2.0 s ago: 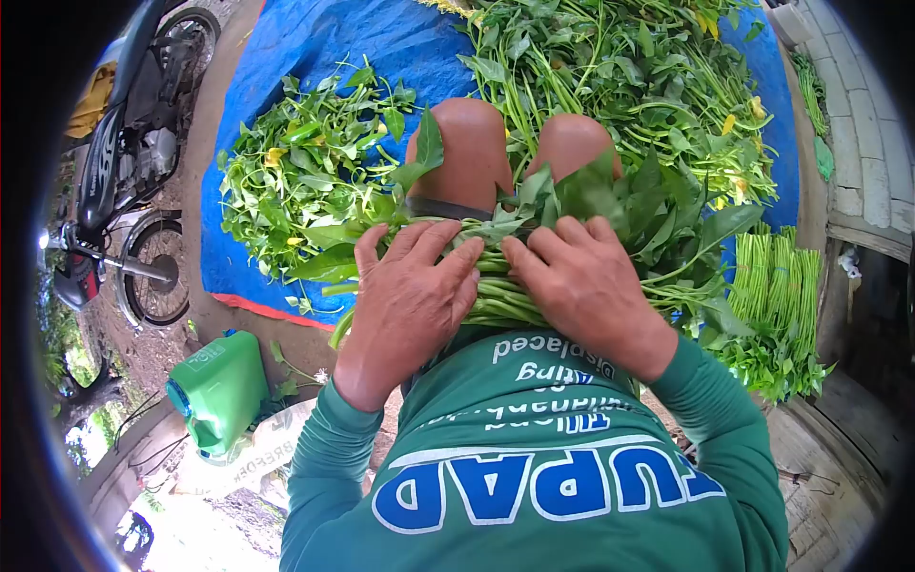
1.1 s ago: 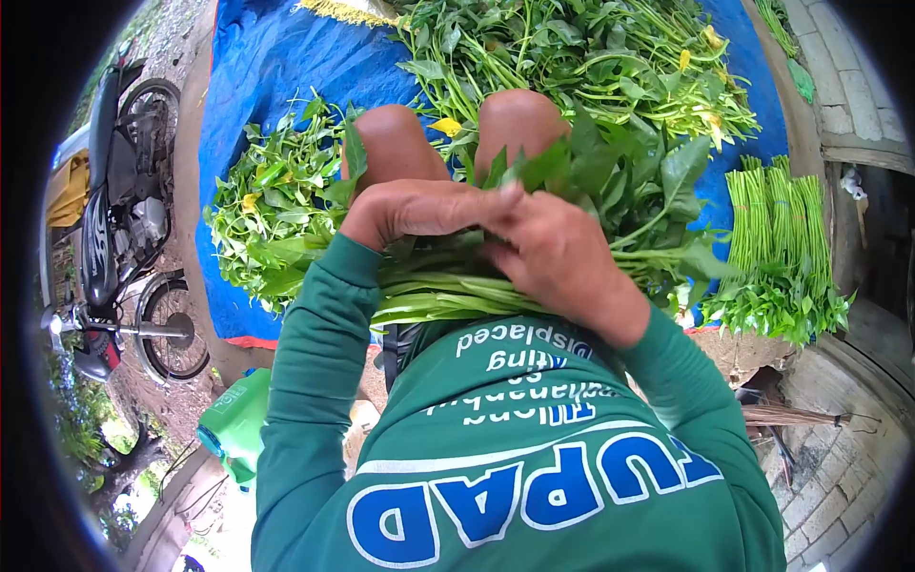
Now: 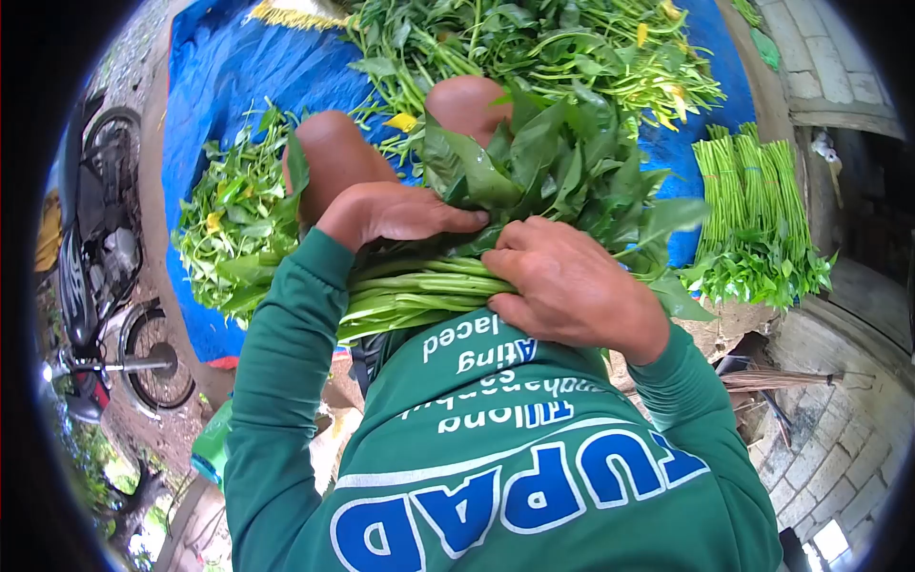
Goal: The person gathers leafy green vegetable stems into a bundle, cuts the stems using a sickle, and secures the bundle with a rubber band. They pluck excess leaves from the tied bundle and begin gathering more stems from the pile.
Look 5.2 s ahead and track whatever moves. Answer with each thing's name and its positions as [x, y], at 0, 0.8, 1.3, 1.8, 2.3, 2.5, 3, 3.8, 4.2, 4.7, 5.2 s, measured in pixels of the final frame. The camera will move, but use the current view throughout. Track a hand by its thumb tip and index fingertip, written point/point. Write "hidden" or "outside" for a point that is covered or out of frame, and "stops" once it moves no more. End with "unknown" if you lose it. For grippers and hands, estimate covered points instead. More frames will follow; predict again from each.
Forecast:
bundle of leafy green stems: [500, 257] [442, 196] [430, 200] [465, 216] [443, 212] [427, 213] [436, 216] [403, 229] [412, 221] [450, 212] [473, 211]
left hand: [483, 225]/[477, 226] [391, 140]/[392, 128] [401, 152]/[383, 135] [421, 193]/[465, 138] [419, 229]/[418, 118] [375, 246]/[362, 130] [350, 236]/[381, 179] [356, 252]/[365, 192] [383, 240]/[398, 159] [414, 238]/[424, 178] [410, 244]/[421, 195]
right hand: [511, 294]/[513, 278] [457, 232]/[435, 186] [464, 238]/[443, 213] outside/[389, 8] [477, 203]/[432, 115] [478, 202]/[437, 108] [436, 64]/[440, 44] [430, 244]/[392, 154] [438, 229]/[421, 187] [483, 205]/[462, 174] [558, 197]/[501, 148]

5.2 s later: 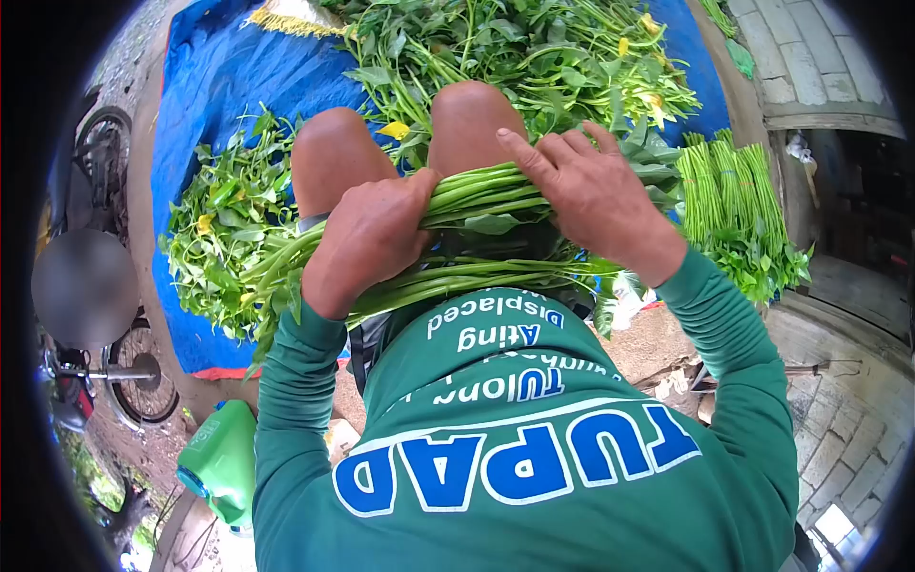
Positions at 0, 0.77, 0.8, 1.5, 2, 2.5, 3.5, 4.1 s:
bundle of leafy green stems: [479, 200] [507, 185] [508, 184] [512, 191] [500, 233] [487, 252] [414, 205] [436, 204]
left hand: [416, 234]/[429, 187] [458, 222]/[447, 191] [458, 222]/[447, 192] [462, 218]/[443, 193] [473, 282]/[468, 214] [474, 287]/[480, 233] [314, 221]/[329, 165] [292, 201]/[284, 134]
right hand: [556, 187]/[508, 141] [618, 176]/[594, 121] [623, 176]/[605, 122] [676, 197]/[670, 187] [569, 215]/[547, 182] [414, 164]/[402, 154] [396, 226]/[386, 167] [401, 220]/[387, 154]

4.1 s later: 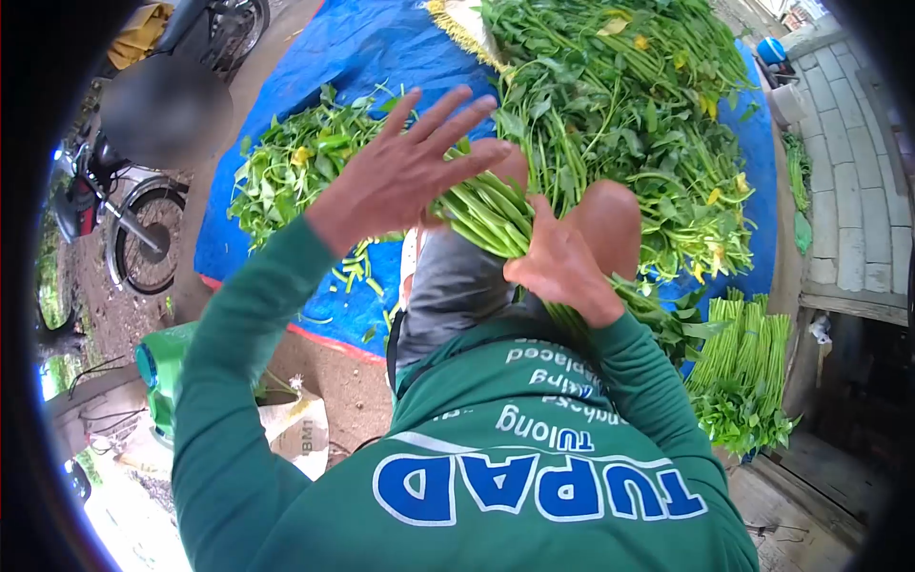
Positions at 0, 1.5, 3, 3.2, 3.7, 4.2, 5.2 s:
bundle of leafy green stems: [550, 265] [567, 315] [572, 268] [560, 266] [560, 281] [503, 225] [474, 234]
left hand: [449, 196]/[495, 146] [596, 338]/[610, 303] [586, 249]/[609, 247] [601, 230]/[598, 232] [602, 305]/[620, 279] [537, 233]/[548, 197] [483, 267]/[509, 221]
right hand: [519, 262]/[531, 205] [675, 317]/[688, 299] [637, 217]/[621, 199] [633, 210]/[616, 188] [657, 284]/[676, 239] [671, 256]/[670, 243] [700, 140]/[669, 148]

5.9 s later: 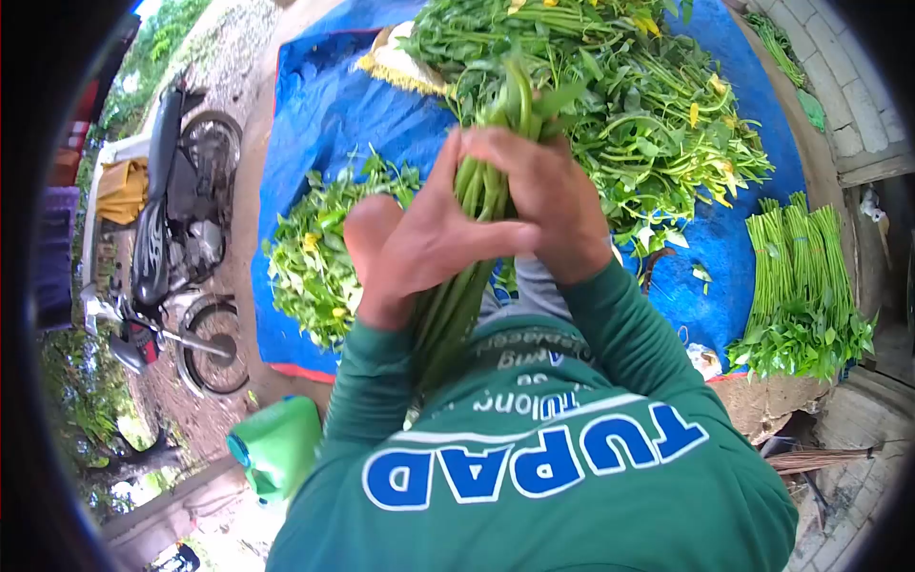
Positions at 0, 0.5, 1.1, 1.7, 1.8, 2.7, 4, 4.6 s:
bundle of leafy green stems: [469, 250] [363, 270] [316, 275] [153, 324] [139, 319] [184, 276] [267, 276] [288, 309]
left hand: [529, 250]/[491, 163] [392, 234]/[411, 193] [329, 251]/[353, 196] [70, 300]/[115, 144] [82, 265]/[88, 171] [96, 211]/[119, 189] [203, 217]/[232, 170] [245, 257]/[278, 204]
right hand: [478, 145]/[493, 122] [477, 92]/[467, 25] [301, 154]/[314, 113] unknown

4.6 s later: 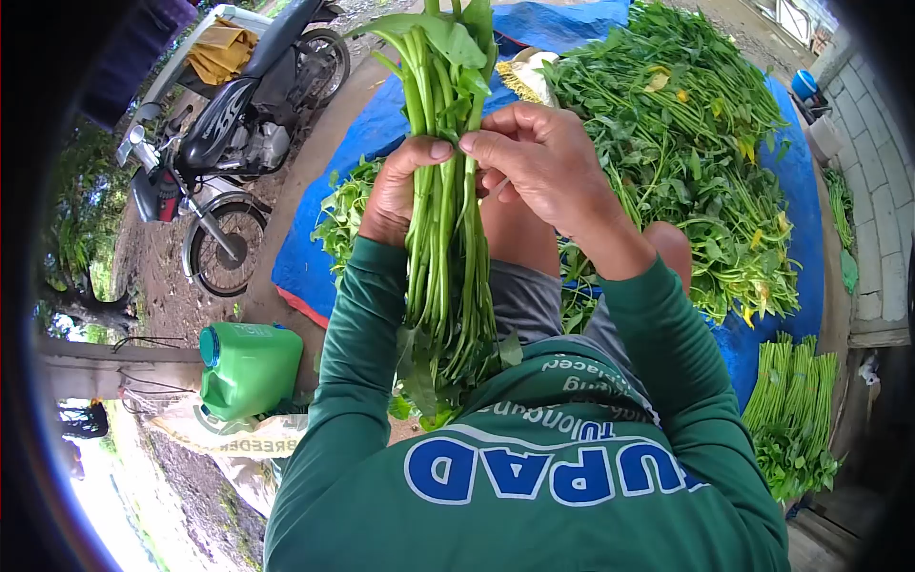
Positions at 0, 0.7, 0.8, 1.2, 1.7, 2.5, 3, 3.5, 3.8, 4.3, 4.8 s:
bundle of leafy green stems: [448, 214] [473, 200] [481, 197] [498, 206] [484, 200] [366, 172] [284, 136] [341, 259] [483, 286] [442, 286] [426, 275]
dark curved sickle: hidden hidden hidden [694, 361] hidden hidden hidden hidden [747, 300] [518, 186] [480, 180]
left hand: [442, 143]/[484, 126] [488, 160]/[514, 138] [497, 162]/[522, 141] [519, 180]/[544, 143] [463, 178]/[552, 154] [344, 75]/[363, 56] [222, 65]/[223, 63] [336, 194]/[351, 161] [511, 282]/[521, 251] [473, 271]/[479, 268] [451, 257]/[459, 232]
right hand: [468, 139]/[474, 145] [494, 133]/[503, 132] [510, 128]/[521, 108] outside [439, 60]/outside [603, 39]/outside [657, 382]/[661, 386] [676, 396]/[680, 393] [758, 308]/[756, 289] [569, 218]/[558, 197] [516, 194]/[497, 178]

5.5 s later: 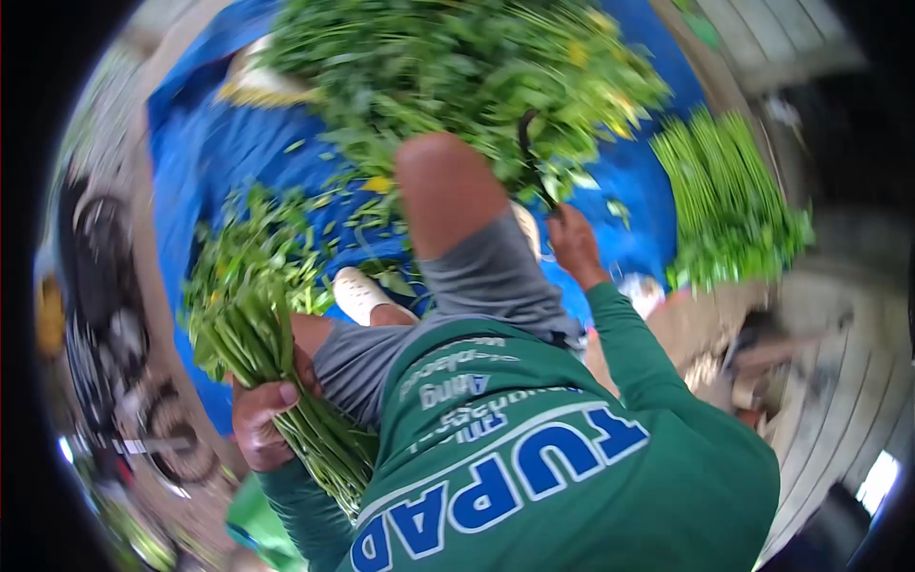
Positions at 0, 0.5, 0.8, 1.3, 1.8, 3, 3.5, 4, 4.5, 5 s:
bundle of leafy green stems: [293, 408] [464, 317] [505, 300] [496, 279] [478, 297] [431, 294] [453, 298] [461, 284] [455, 278] [466, 282]
dark curved sickle: [548, 197] [556, 253] stops
thin yellow rubber band: hidden [621, 276] hidden hidden hidden hidden hidden [527, 178] [509, 194] [550, 189]
left hand: [285, 391]/[289, 327] [483, 279]/[463, 255] [528, 266]/[502, 238] [514, 270]/[503, 255] [500, 300]/[497, 260] [394, 195]/[429, 204] [450, 210]/[433, 247] [385, 172]/[407, 239] [364, 179]/[435, 233] [397, 171]/[462, 212]
right hand: [550, 220]/[554, 207] [601, 283]/[609, 281] [612, 277]/[614, 276] [622, 251]/[624, 244] [490, 278]/[470, 214] [445, 265]/[420, 213] [540, 246]/[527, 249] [610, 182]/[525, 151] [577, 144]/[494, 146] [578, 174]/[509, 156]

